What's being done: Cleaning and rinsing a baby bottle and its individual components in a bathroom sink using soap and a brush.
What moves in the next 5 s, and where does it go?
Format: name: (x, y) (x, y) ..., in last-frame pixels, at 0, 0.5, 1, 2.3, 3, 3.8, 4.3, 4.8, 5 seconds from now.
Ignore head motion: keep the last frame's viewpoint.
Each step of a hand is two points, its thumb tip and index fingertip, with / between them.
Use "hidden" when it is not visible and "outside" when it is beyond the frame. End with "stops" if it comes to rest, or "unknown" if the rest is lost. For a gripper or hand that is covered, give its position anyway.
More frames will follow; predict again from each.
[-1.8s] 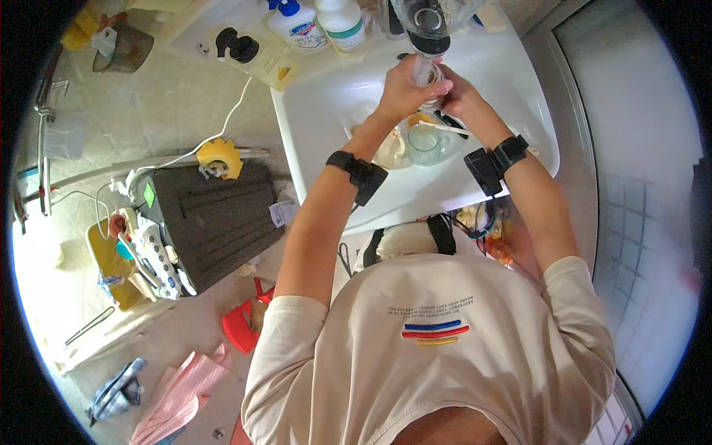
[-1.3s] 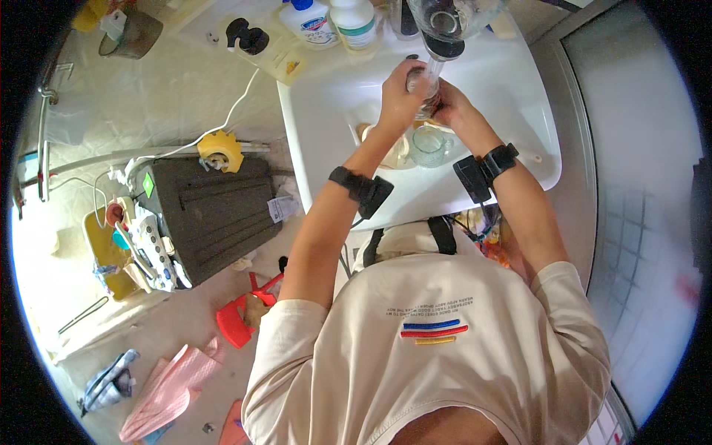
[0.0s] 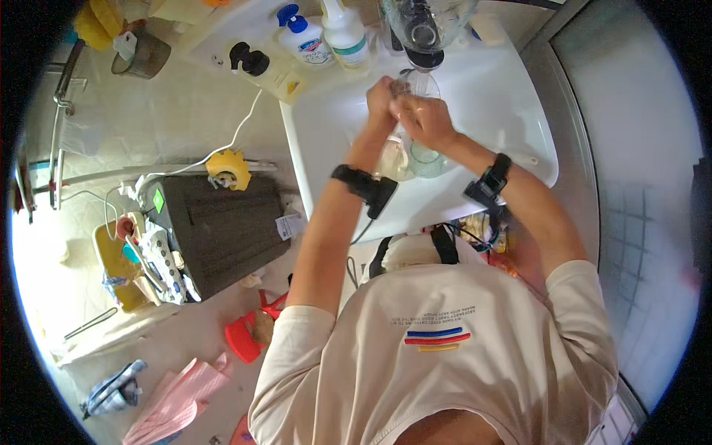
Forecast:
clear glass baby bottle: (412, 87) (413, 84) (400, 107) (414, 101) (409, 96) (454, 104) (580, 8) outside outside
white bottle collar with handles: (394, 158) (394, 158) (394, 158) (394, 158) (394, 158) (396, 157) (394, 149) (402, 107) (409, 105)
left hand: (395, 78)/(403, 85) (386, 84)/(397, 90) (398, 84)/(409, 95) (389, 97)/(409, 100) (369, 121)/(379, 121) (401, 146)/(386, 133) (401, 149)/(385, 131) (407, 126)/(391, 94) (416, 124)/(400, 90)
right hand: (397, 108)/(402, 109) (395, 90)/(409, 108) (400, 140)/(402, 124) (414, 126)/(417, 79) (421, 79)/(388, 102) (469, 83)/(434, 102) (612, 14)/outside outside outside

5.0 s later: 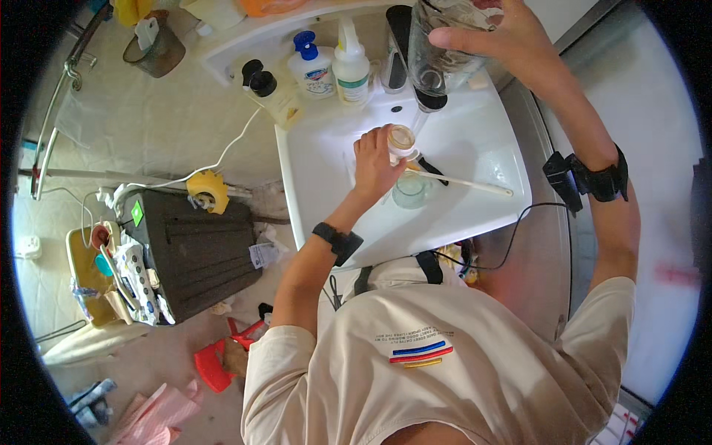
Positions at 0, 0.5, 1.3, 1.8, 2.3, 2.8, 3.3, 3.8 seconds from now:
clear glass baby bottle: (459, 22) (454, 35) (452, 62) stops
small blue and clear straw piece: (371, 199) (371, 199) (371, 199) (371, 199) (371, 199) (376, 189) (397, 158) (447, 127)
left hand: (402, 159)/(391, 126) (390, 159)/(382, 132) (407, 167)/(393, 140) (404, 169)/(395, 140) (392, 165)/(384, 134) (368, 194)/(368, 187) (386, 165)/(383, 157) (409, 127)/(419, 131)
right hand: (441, 35)/outside (435, 53)/outside (493, 111)/(484, 113) (431, 189)/(435, 169) (419, 203)/(415, 196) (409, 201)/(409, 192) (415, 169)/(413, 164) (415, 134)/(408, 125)

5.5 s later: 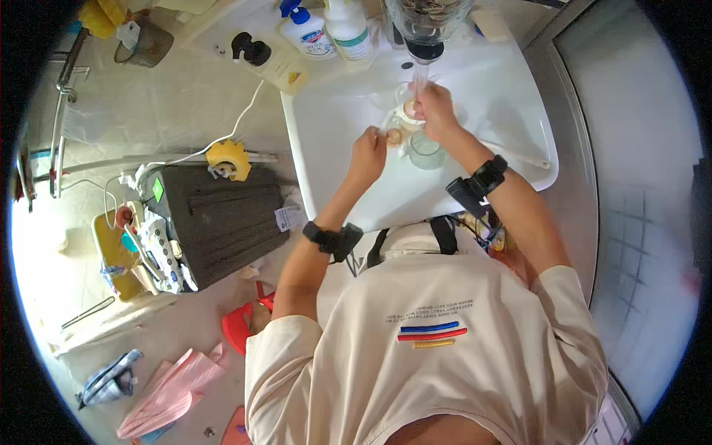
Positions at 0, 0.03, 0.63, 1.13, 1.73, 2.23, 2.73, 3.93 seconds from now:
small blue and clear straw piece: (422, 91) (423, 89) (422, 104) (422, 80) (437, 90) (441, 82) stops
small clear straw tube: (375, 129) (374, 132) (379, 108) (408, 66) (411, 87) (385, 102) (383, 103) (397, 83)
left hand: (381, 135)/(382, 140) (379, 138)/(380, 143) (386, 117)/(383, 115) (407, 63)/(422, 75) (402, 85)/(407, 95) (385, 103)/(387, 105) (384, 103)/(386, 107) (398, 86)/(403, 88)
right hand: (414, 80)/(415, 98) (422, 74)/(424, 94) (416, 74)/(418, 99) (415, 83)/(418, 98) (419, 87)/(422, 78) (422, 80)/(432, 77) (423, 80)/(427, 76) (421, 81)/(426, 78)

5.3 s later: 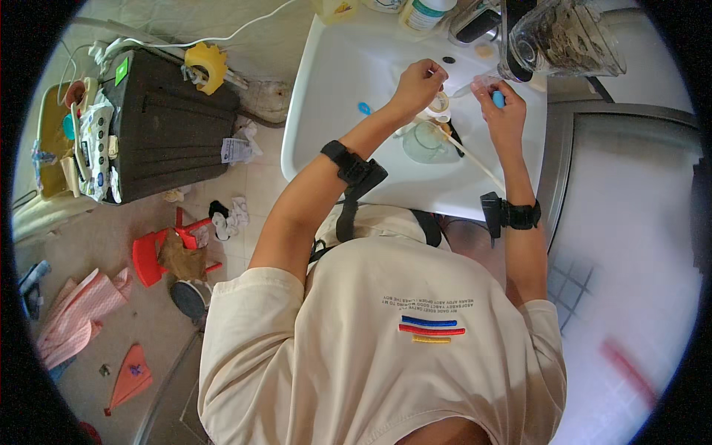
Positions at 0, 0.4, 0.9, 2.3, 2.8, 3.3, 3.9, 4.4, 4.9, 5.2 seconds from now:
small blue and clear straw piece: (498, 99) (500, 98) (490, 97) (476, 83) (458, 70) (435, 57) (461, 75) (456, 83) (440, 70) (421, 67)
amber silicone bottle nipple: (407, 117) (407, 117) (407, 117) (407, 117) (407, 117) (426, 110) (451, 102) (468, 82) (464, 79) (464, 77)
small clear straw tube: (442, 71) (442, 72) (477, 71) hidden hidden (430, 42) hidden hidden (434, 57) (413, 52)
left hand: (443, 73)/(444, 79) (443, 74)/(444, 80) (474, 83)/(475, 74) (485, 74)/(481, 84) (456, 81)/(452, 79) (436, 47)/(439, 56) (472, 60)/(474, 76) (466, 66)/(470, 84) (456, 73)/(455, 75) (435, 70)/(432, 71)
right hand: (474, 88)/(480, 90) (475, 86)/(483, 91) (493, 75)/(480, 83) (504, 88)/(480, 78) (375, 133)/(377, 129) (385, 117)/(387, 112) (449, 93)/(439, 85) (476, 77)/(458, 67) (465, 75)/(457, 65) (463, 71)/(456, 68)

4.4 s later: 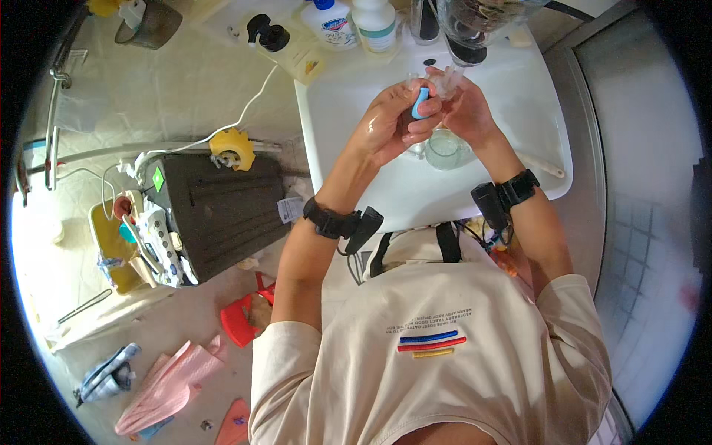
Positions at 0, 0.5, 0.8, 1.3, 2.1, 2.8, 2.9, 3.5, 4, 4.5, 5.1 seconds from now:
small blue and clear straw piece: (419, 102) (407, 92) (394, 94) (398, 104) (404, 108) (430, 98) (425, 95) (434, 89) (427, 87) (415, 85) (426, 84)
small clear straw tube: hidden (395, 83) (380, 84) (385, 95) hidden hidden hidden hidden hidden hidden hidden
left hand: (418, 83)/(434, 95) (420, 88)/(423, 89) (407, 91)/(406, 92) (407, 98)/(410, 100) (416, 103)/(417, 104) (442, 88)/(440, 94) (429, 81)/(437, 90) (442, 77)/(450, 91) (435, 77)/(437, 90) (424, 77)/(428, 94) (435, 82)/(427, 87)
right hand: (452, 73)/(432, 72) (441, 77)/(432, 70) (439, 73)/(434, 72) (453, 72)/(441, 74) (450, 60)/(454, 82) (451, 57)/(438, 79) (456, 57)/(435, 74) (447, 84)/(448, 79) (450, 79)/(444, 88) (434, 95)/(437, 103) (438, 93)/(438, 94)

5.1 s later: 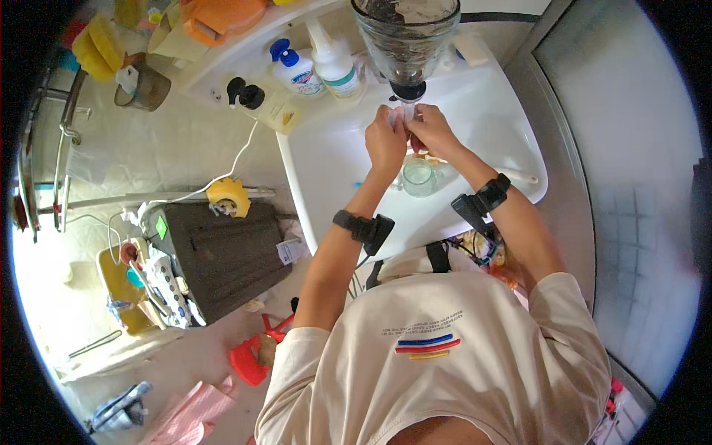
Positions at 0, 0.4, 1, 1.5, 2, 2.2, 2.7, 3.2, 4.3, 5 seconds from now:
small blue and clear straw piece: (392, 118) (371, 115) (389, 133) (412, 122) (406, 111) (395, 126) outside hidden (422, 43) (422, 43)
amber silicone bottle nipple: (411, 117) (390, 115) (398, 115) (424, 105) (422, 114) (436, 129) outside outside hidden hidden
left hand: (399, 114)/(393, 121) (376, 107)/(384, 120) (386, 104)/(399, 119) (404, 89)/(424, 102) (402, 102)/(409, 105) (412, 146)/(401, 135) outside (402, 4)/outside (399, 180)/(396, 176) (392, 143)/(387, 141)
right hand: (403, 124)/(404, 125) (397, 128)/(397, 133) (403, 123)/(404, 122) (427, 109)/(425, 105) (425, 115)/(418, 109) (444, 126)/(447, 124) outside outside (427, 159)/(433, 164) (393, 137)/(392, 155)

